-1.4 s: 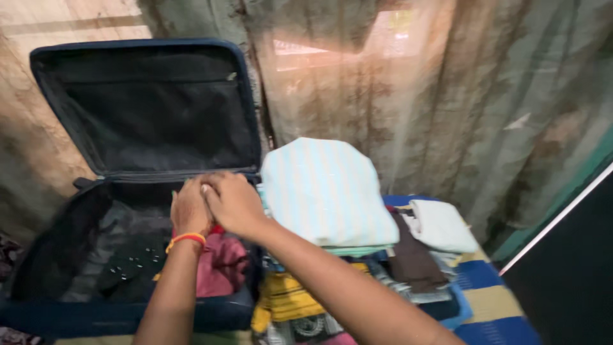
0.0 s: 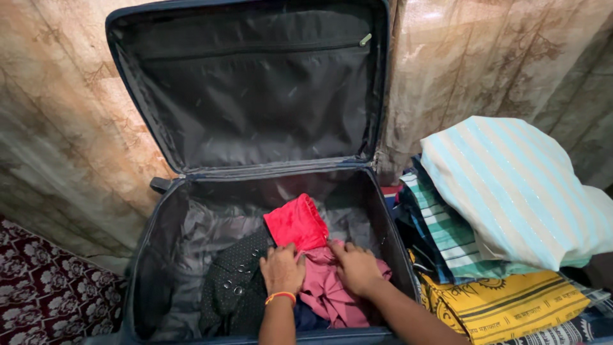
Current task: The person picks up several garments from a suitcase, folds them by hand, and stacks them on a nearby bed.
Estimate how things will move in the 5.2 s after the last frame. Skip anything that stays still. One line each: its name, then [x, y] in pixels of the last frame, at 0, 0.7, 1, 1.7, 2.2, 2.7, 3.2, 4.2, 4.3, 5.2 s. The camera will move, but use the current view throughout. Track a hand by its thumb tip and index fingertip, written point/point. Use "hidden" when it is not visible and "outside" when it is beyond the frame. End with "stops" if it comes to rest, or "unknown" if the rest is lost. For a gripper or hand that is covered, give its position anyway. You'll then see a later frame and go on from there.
black polka-dot vest: [238, 283] [245, 283] [262, 244] [267, 279] [281, 293] outside [379, 305] [351, 312] outside outside
left hand: [305, 258]/[294, 255] [273, 278]/[262, 267] [240, 222]/[229, 215] [309, 304]/[204, 192] [208, 195]/[211, 182] [334, 187]/[242, 117] [195, 213]/[189, 178] [283, 320]/[269, 298] [260, 302]/[248, 281] [255, 223]/[242, 235]
right hand: [337, 269]/[330, 243] [324, 273]/[313, 254] [269, 276]/[291, 206] [288, 160]/[280, 163] [326, 226]/[340, 222] [336, 248]/[326, 226] [381, 195]/[360, 219] [392, 135]/[368, 133] [413, 117]/[390, 121] outside

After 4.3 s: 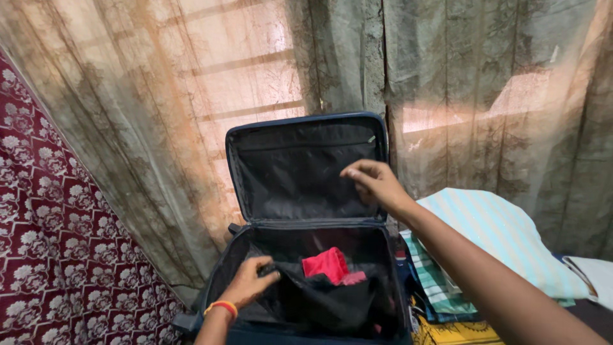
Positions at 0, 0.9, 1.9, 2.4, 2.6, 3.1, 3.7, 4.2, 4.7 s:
black polka-dot vest: [321, 307] [285, 270] [316, 265] [286, 237] [284, 220] [280, 233] [283, 236] [295, 252] [291, 255]
left hand: [282, 273]/[278, 264] [281, 214]/[275, 223] [235, 227]/[225, 225] [236, 190]/[231, 189] [228, 171]/[217, 166] [235, 174]/[192, 146] [237, 181]/[202, 158] [260, 197]/[225, 177] [242, 210]/[206, 193]
right hand: [349, 169]/[344, 172] [291, 332]/[290, 302] [350, 223]/[336, 209] [349, 195]/[338, 186] [345, 175]/[337, 171] [342, 180]/[334, 180] [342, 184]/[335, 193] [336, 225]/[341, 226] [340, 214]/[344, 218]

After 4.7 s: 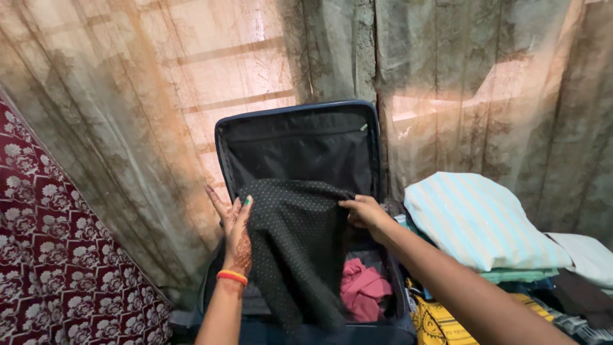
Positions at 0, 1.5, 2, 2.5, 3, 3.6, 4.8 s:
black polka-dot vest: [297, 244] [301, 237] [304, 251] [311, 247] [311, 231] [327, 249] [402, 259]
left hand: [249, 200]/[208, 184] [244, 190]/[233, 200] [280, 165]/[287, 169] [284, 195]/[264, 163] [277, 203]/[290, 196] [302, 206]/[293, 204] [382, 259]/[368, 236]
right hand: [341, 202]/[346, 206] [336, 160]/[341, 162] [291, 169]/[293, 169] [297, 171]/[295, 145] [309, 207]/[311, 195] [338, 231]/[346, 216] [424, 247]/[419, 221]

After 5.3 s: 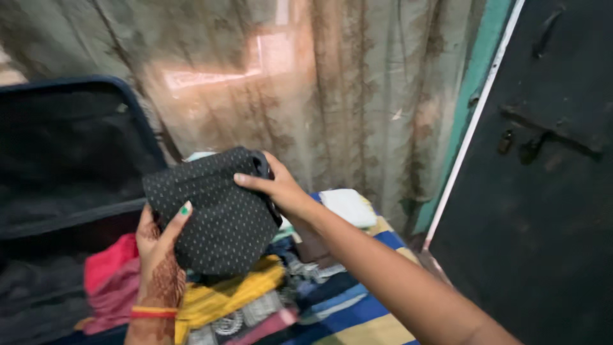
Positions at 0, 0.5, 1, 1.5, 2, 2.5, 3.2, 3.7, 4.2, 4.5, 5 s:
black polka-dot vest: [213, 213] [340, 183] [322, 212] [318, 210] [327, 210] stops
dusty pink garment: [115, 299] [115, 299] [115, 299] [115, 299] [115, 299] [115, 299] [115, 299] [115, 299] [114, 281] [80, 264] [127, 271]
left hand: [189, 205]/[176, 182] [316, 166]/[309, 165] [304, 218]/[284, 206] [321, 219]/[309, 208] [328, 224]/[317, 205] [321, 175]/[308, 157] [27, 278]/[64, 243] [105, 255]/[105, 260] [130, 280]/[118, 271] [76, 272]/[39, 264] [132, 278]/[123, 293]
right hand: [239, 175]/[240, 152] [345, 152]/[338, 159] [329, 199]/[336, 187] [327, 206]/[333, 181] [322, 219]/[316, 205] [325, 148]/[311, 147] [147, 209]/[112, 221] [149, 247]/[161, 248] [163, 264]/[171, 251] [158, 254]/[174, 237] [152, 287]/[178, 251]

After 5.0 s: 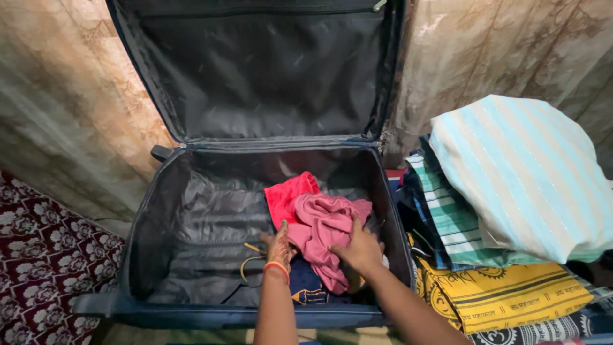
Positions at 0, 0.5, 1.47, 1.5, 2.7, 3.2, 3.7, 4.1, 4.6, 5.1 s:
red velvet pants: [289, 197] [286, 210] [322, 261] [333, 266] [497, 230] [381, 320] outside outside [519, 344] outside
dusty pink garment: [326, 233] [336, 237] [377, 301] stops
left hand: [284, 222]/[266, 232] [266, 226]/[272, 229] [234, 153]/[208, 101] [227, 157]/[206, 106] [373, 279]/[319, 192] [259, 163]/[214, 121] [448, 169]/[433, 186] [498, 188]/[401, 97] unknown
right hand: [329, 250]/[356, 212] [312, 253]/[316, 216] [308, 152]/[297, 142] [312, 152]/[301, 143] [425, 91]/[378, 98] [530, 255]/[455, 57] [417, 143]/[428, 58] [486, 147]/[446, 50] [438, 132]/[401, 106] outside

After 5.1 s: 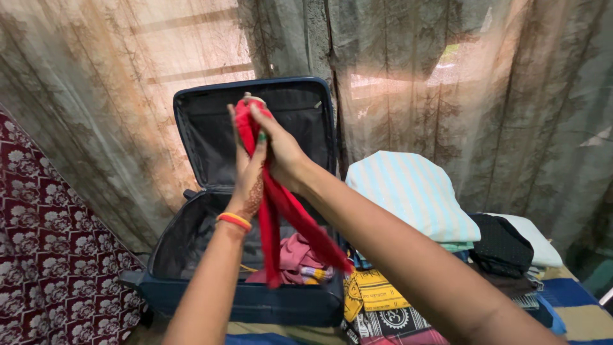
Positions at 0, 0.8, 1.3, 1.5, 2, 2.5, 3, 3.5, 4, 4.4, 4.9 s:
red velvet pants: [273, 196] [337, 200] [366, 223] [353, 208] [367, 189] [512, 190] [508, 241] [503, 239] [488, 256] [495, 243] [495, 243]
left hand: [262, 133]/[230, 105] [320, 182]/[312, 172] [326, 180]/[325, 181] [322, 172]/[303, 172] [343, 169]/[335, 154] [473, 167]/[453, 142] [477, 215]/[448, 205] [498, 227]/[485, 200] [471, 245]/[458, 226] [511, 206]/[491, 198] [394, 170]/[389, 161]
right hand: [257, 109]/[243, 111] [326, 145]/[322, 140] [352, 177]/[348, 175] [351, 161]/[357, 168] [390, 143]/[376, 135] [497, 168]/[486, 135] [507, 213]/[505, 213] [483, 218]/[485, 216] [481, 242]/[467, 226] [508, 195]/[496, 188] [432, 165]/[410, 165]

